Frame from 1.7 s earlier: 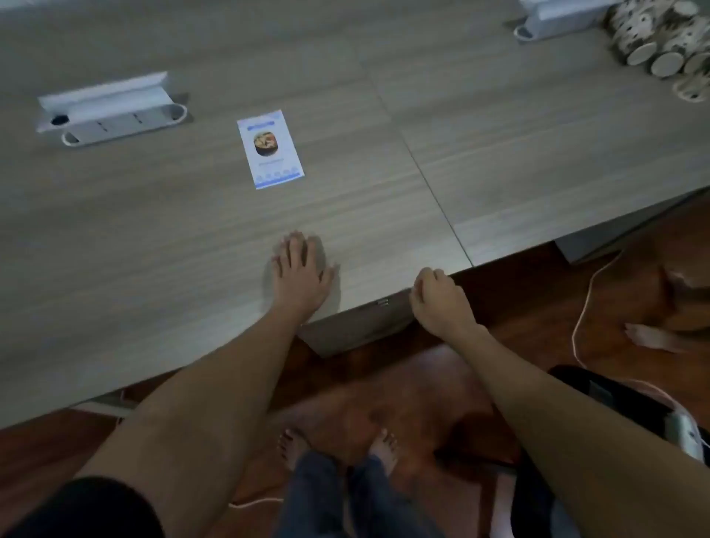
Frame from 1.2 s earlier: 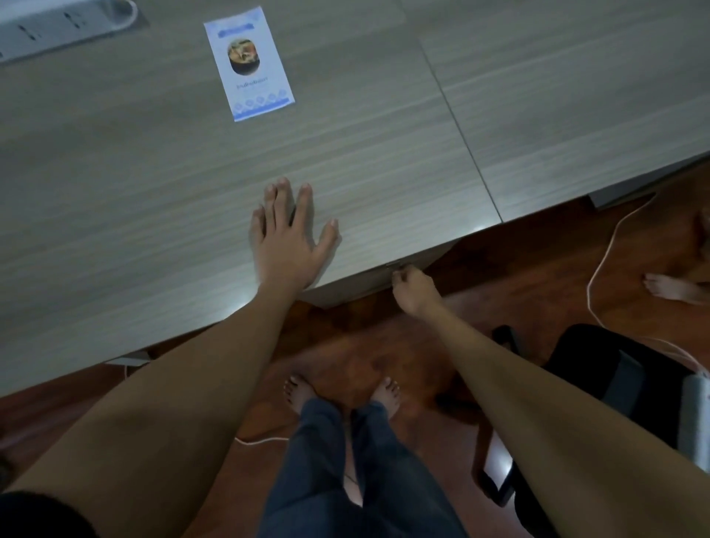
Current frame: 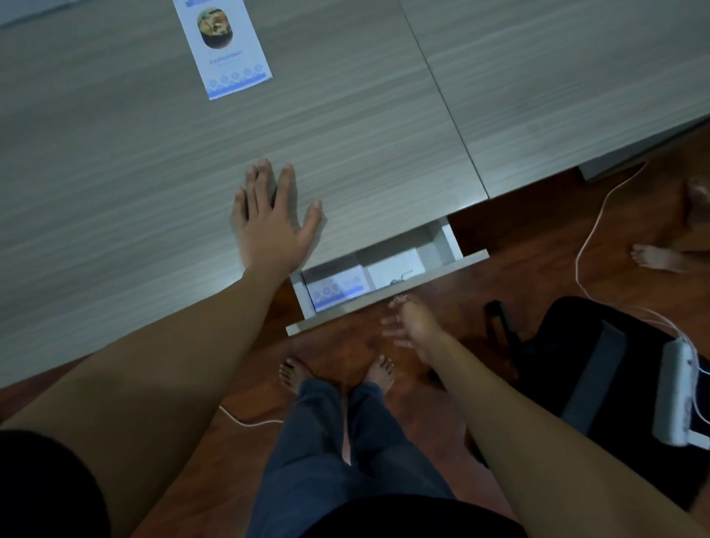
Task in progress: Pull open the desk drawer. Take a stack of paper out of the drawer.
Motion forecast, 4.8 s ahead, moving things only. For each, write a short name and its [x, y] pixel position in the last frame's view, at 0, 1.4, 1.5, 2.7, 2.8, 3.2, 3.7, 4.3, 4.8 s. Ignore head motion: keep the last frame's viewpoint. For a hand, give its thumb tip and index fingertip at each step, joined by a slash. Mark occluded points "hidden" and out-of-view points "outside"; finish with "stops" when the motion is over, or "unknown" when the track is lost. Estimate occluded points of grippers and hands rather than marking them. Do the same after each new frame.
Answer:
white desk drawer: [383, 277] [400, 312] [400, 309] [394, 293] stops
stack of blue food brochures: [338, 288] [338, 288] [338, 288] [354, 311] [354, 310] [354, 309] [372, 298] [368, 296] [324, 245]
left hand: [312, 202]/[283, 167] [307, 306]/[308, 293] [315, 315]/[316, 302] [334, 312]/[329, 312] [334, 311]/[328, 313] [332, 315]/[331, 319] [328, 312]/[326, 325] [350, 320]/[338, 318] [283, 266]/[282, 265]
right hand: [399, 308]/[387, 307] [402, 362]/[403, 390] [398, 341]/[400, 358] [360, 315]/[371, 316] [358, 315]/[373, 305] [355, 309]/[367, 306] [382, 315]/[379, 321] [377, 329]/[373, 323] [301, 244]/[315, 204]

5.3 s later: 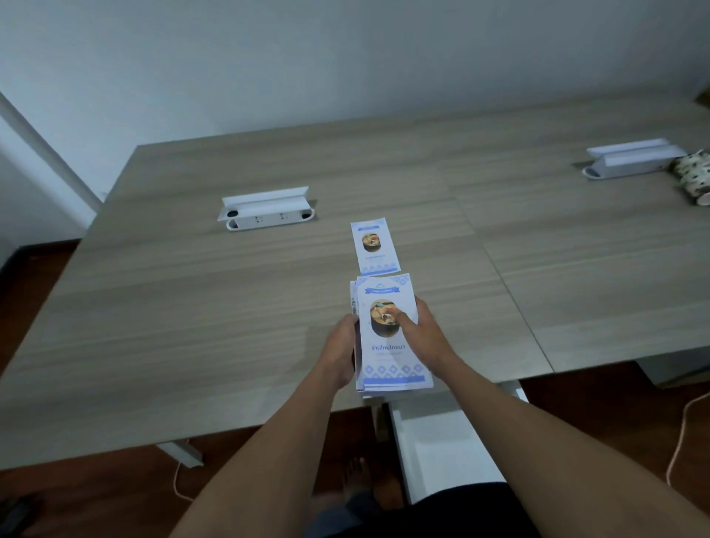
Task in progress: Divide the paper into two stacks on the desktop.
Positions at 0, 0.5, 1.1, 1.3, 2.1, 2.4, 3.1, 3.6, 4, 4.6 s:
stack of blue food brochures: [392, 332] [396, 314] [386, 288] [380, 269] [376, 237] [375, 244] [370, 244] [374, 211] hidden hidden
stack of white brochures: hidden [352, 318] [345, 294] [337, 278] [320, 262] [320, 263] [322, 254] [352, 247] [370, 251] [339, 256]
left hand: [361, 322]/[379, 323] [358, 306]/[366, 307] [351, 282]/[352, 283] [335, 267]/[336, 267] [307, 255]/[310, 256] [306, 255]/[310, 258] [309, 244]/[313, 253] [335, 231]/[347, 236] [348, 242]/[357, 245] [348, 249]/[351, 247]
right hand: [394, 305]/[401, 295] [397, 289]/[408, 284] [385, 265]/[398, 264] [380, 247]/[391, 248] [372, 222]/[380, 222] [371, 229]/[379, 229] [375, 225]/[389, 218] [359, 231]/[365, 226] [378, 232]/[383, 229] [379, 234]/[378, 235]

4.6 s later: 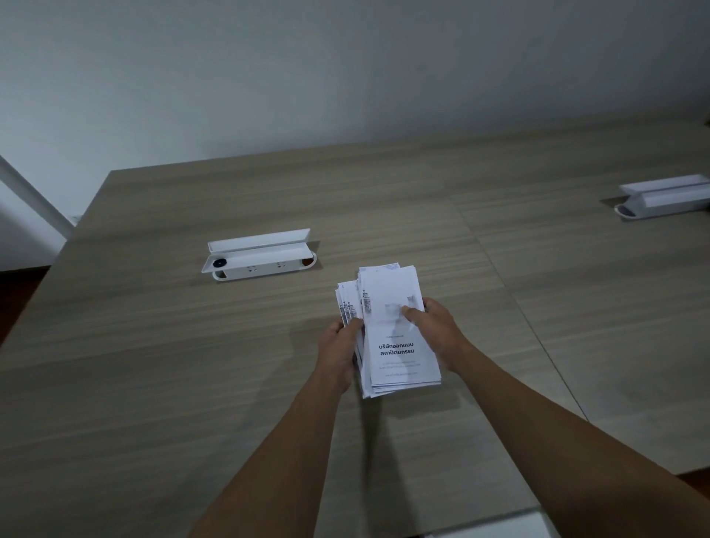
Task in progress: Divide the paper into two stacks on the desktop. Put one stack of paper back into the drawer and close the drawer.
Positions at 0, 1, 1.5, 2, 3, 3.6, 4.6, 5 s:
stack of white brochures: [354, 333] [334, 340] [337, 335] [353, 319] [337, 330] [334, 331] [388, 359] [471, 464]
stack of white brochures: [398, 328] [385, 283] [385, 289] [388, 265] [388, 265] hidden hidden hidden
stack of white brochures: hidden hidden hidden hidden [384, 320] [398, 300] [385, 291] [385, 291]
left hand: [365, 324]/[368, 320] [318, 327]/[320, 330] [320, 322]/[322, 327] [335, 307]/[336, 312] [334, 309]/[341, 309] [319, 317]/[324, 319] [372, 340]/[377, 341] [450, 447]/[457, 441]
right hand: [404, 307]/[402, 306] [393, 280]/[397, 279] [401, 283]/[409, 284] [374, 290]/[374, 296] [380, 296]/[387, 291] [393, 278]/[401, 275] [416, 325]/[412, 339] [481, 442]/[472, 441]

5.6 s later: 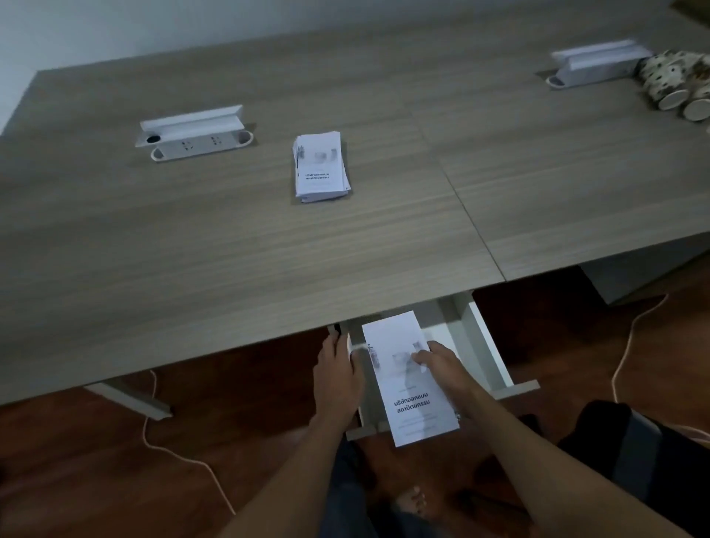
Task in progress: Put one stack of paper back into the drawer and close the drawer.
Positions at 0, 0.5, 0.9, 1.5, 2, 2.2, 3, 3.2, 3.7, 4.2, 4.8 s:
white desk drawer: [438, 361] [438, 361] [438, 361] [438, 361] [438, 361] [438, 361] [410, 328] [401, 330] [382, 328] [382, 328] hidden
stack of white brochures: [409, 377] [396, 364] [387, 378] [380, 381] [385, 376] [385, 376] hidden hidden hidden hidden hidden
left hand: [354, 351]/[348, 335] [353, 372]/[341, 339] [351, 379]/[343, 341] [353, 363]/[353, 335] [318, 316]/[296, 292] [319, 317]/[296, 291] [319, 316]/[296, 293] [318, 317]/[296, 291] [318, 317]/[295, 292] [254, 307]/[243, 284] [232, 301]/[200, 273]
right hand: [414, 354]/[409, 355] [407, 343]/[401, 336] [395, 366]/[400, 346] [390, 375]/[397, 349] [407, 426]/[391, 350] [407, 424]/[390, 346] [405, 321]/[386, 288] [410, 316]/[391, 296] [363, 329]/[375, 292] [294, 293]/[309, 264] [269, 281]/[286, 248]

